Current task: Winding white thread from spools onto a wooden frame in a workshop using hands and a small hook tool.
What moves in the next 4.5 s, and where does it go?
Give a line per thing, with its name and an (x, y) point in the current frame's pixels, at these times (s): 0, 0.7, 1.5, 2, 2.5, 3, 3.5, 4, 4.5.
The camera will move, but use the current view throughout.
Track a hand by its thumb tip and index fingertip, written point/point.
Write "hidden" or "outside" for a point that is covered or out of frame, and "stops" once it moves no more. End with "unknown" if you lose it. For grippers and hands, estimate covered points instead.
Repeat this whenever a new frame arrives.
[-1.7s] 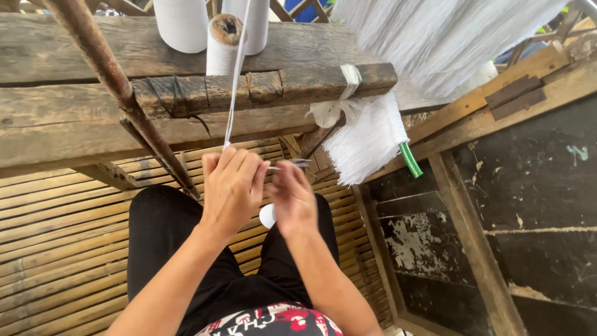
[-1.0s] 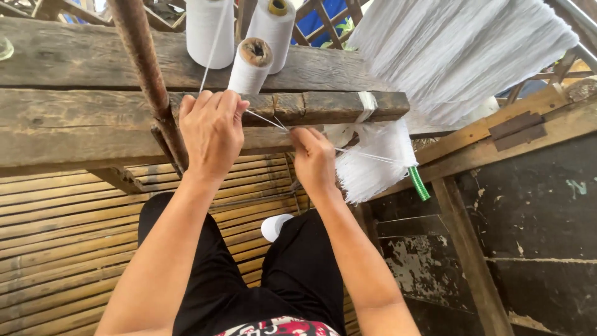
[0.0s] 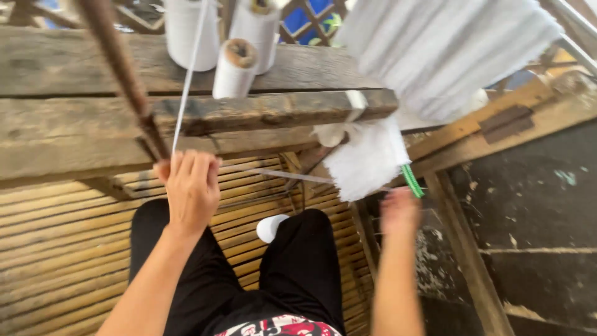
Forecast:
white thread strand: (220, 166) (198, 126) (192, 85) (169, 143) (183, 91) (167, 156) (197, 124) (228, 115) (250, 183)
left hand: (215, 158)/(214, 170) (244, 136)/(241, 148) (230, 99)/(221, 112) (204, 162)/(203, 171) (224, 104)/(218, 118) (207, 165)/(206, 173) (239, 136)/(234, 143) (217, 102)/(211, 114) (243, 180)/(242, 185)
right hand: (401, 188)/(401, 192) (251, 143)/(239, 136) (282, 138)/(274, 143) (400, 190)/(402, 198) (249, 161)/(243, 158) (391, 192)/(392, 197) (251, 152)/(244, 151) (413, 114)/(417, 119) (303, 191)/(304, 193)

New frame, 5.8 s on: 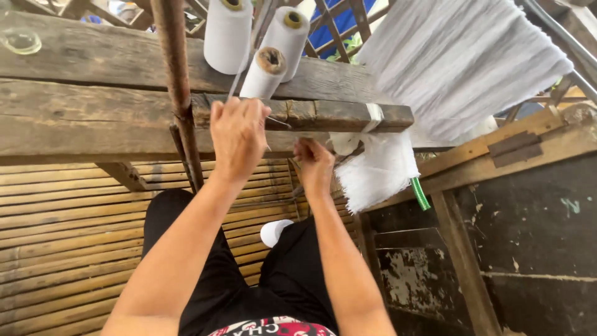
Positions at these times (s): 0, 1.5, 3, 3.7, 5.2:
white thread strand: (233, 91) (236, 86) (218, 142) (191, 144) (233, 130)
left hand: (267, 107)/(261, 118) (271, 99)/(264, 111) (257, 157)/(253, 166) (221, 162)/(220, 172) (270, 142)/(264, 154)
right hand: (301, 142)/(294, 145) (283, 152)/(278, 155) (359, 210)/(358, 211) (402, 205)/(410, 213) (281, 158)/(271, 157)

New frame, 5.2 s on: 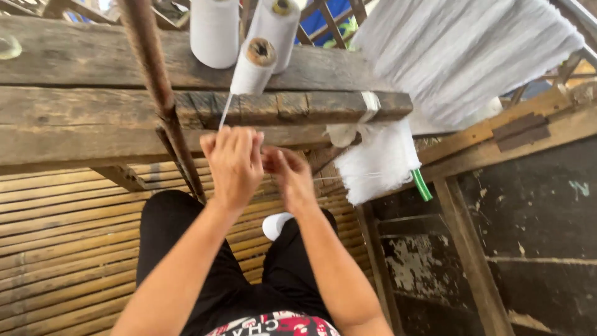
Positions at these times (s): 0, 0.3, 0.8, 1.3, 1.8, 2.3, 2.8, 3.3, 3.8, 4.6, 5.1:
white thread strand: (222, 123) (181, 140) (268, 130) (213, 83) (248, 148) (258, 101) (233, 129) (246, 132) (256, 126) (234, 164) (252, 113)
left hand: (261, 134)/(255, 146) (219, 149)/(215, 159) (264, 119)/(257, 129) (245, 91)/(239, 106) (282, 172)/(281, 181) (250, 86)/(242, 100) (273, 149)/(268, 157) (228, 117)/(228, 135) (273, 137)/(280, 147) (264, 186)/(261, 193) (241, 103)/(236, 113)
right hand: (274, 150)/(264, 149) (402, 194)/(398, 202) (283, 150)/(276, 153) (283, 159)/(277, 159) (289, 170)/(285, 169) (344, 109)/(329, 114) (273, 151)/(270, 148) (481, 182)/(483, 179) (292, 172)/(287, 169) (301, 189)/(299, 184) (465, 113)/(427, 114)

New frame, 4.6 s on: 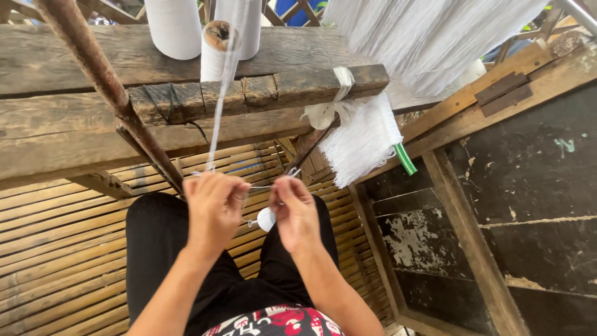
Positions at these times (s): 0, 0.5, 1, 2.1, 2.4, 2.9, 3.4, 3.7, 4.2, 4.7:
white thread strand: (212, 163) (221, 108) (189, 87) (305, 95) (303, 86) (297, 93) (288, 100) (242, 157) (217, 102) (221, 89)
left hand: (245, 183)/(243, 191) (210, 99)/(205, 110) (225, 88)/(219, 103) unknown
right hand: (286, 181)/(283, 177) (441, 85)/(403, 90) (259, 148)/(255, 145) (262, 219)/(262, 221) (259, 221)/(260, 223) (257, 221)/(258, 225) (248, 233)/(248, 235) (278, 222)/(274, 215) (401, 73)/(375, 80) (262, 150)/(257, 147)

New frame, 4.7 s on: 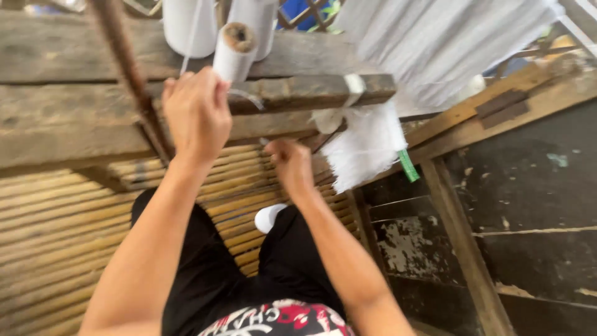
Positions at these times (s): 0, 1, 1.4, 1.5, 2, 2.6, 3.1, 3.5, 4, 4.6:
white thread strand: (233, 91) (240, 98) (237, 90) (192, 78) (220, 146) (241, 100) (228, 132) (222, 117) (219, 144) (194, 72)
left hand: (229, 85)/(219, 101) (228, 81)/(221, 96) (232, 79)/(225, 95) (237, 90)/(233, 107) (250, 166)/(246, 175) (229, 84)/(220, 98) (268, 153)/(263, 165) (213, 109)/(209, 123) (256, 155)/(251, 162) (233, 82)/(226, 97)
right hand: (268, 153)/(264, 150) (311, 112)/(298, 119) (265, 137)/(264, 137) (255, 135)/(249, 130) (361, 182)/(369, 187) (287, 121)/(277, 121) (271, 154)/(266, 152) (457, 129)/(452, 134) (262, 161)/(253, 159) (288, 124)/(282, 128)

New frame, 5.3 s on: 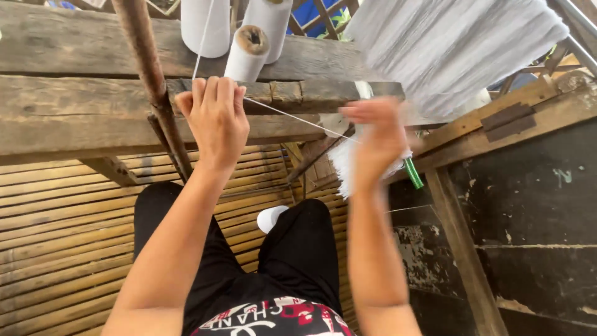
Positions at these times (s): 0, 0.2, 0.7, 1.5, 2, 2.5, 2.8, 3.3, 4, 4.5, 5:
white thread strand: (250, 101) (205, 70) (231, 119) (235, 128) (228, 114) (250, 97) (228, 110) (248, 107) (226, 122) (226, 133) (263, 98)
left hand: (238, 87)/(232, 102) (247, 91)/(241, 103) (216, 108)/(212, 119) (212, 118)/(210, 127) (263, 130)/(256, 137) (239, 83)/(231, 94) (262, 124)/(257, 134) (237, 94)/(232, 104) (215, 111)/(212, 122) (262, 145)/(255, 151) (254, 85)/(245, 97)
right hand: (382, 108)/(367, 114) (280, 131)/(275, 133) (455, 152)/(448, 158) (433, 158)/(430, 162) (259, 143)/(256, 140) (404, 110)/(382, 113) (269, 134)/(262, 134) (417, 116)/(398, 117) (451, 158)/(444, 163) (267, 154)/(262, 153) (365, 114)/(352, 114)

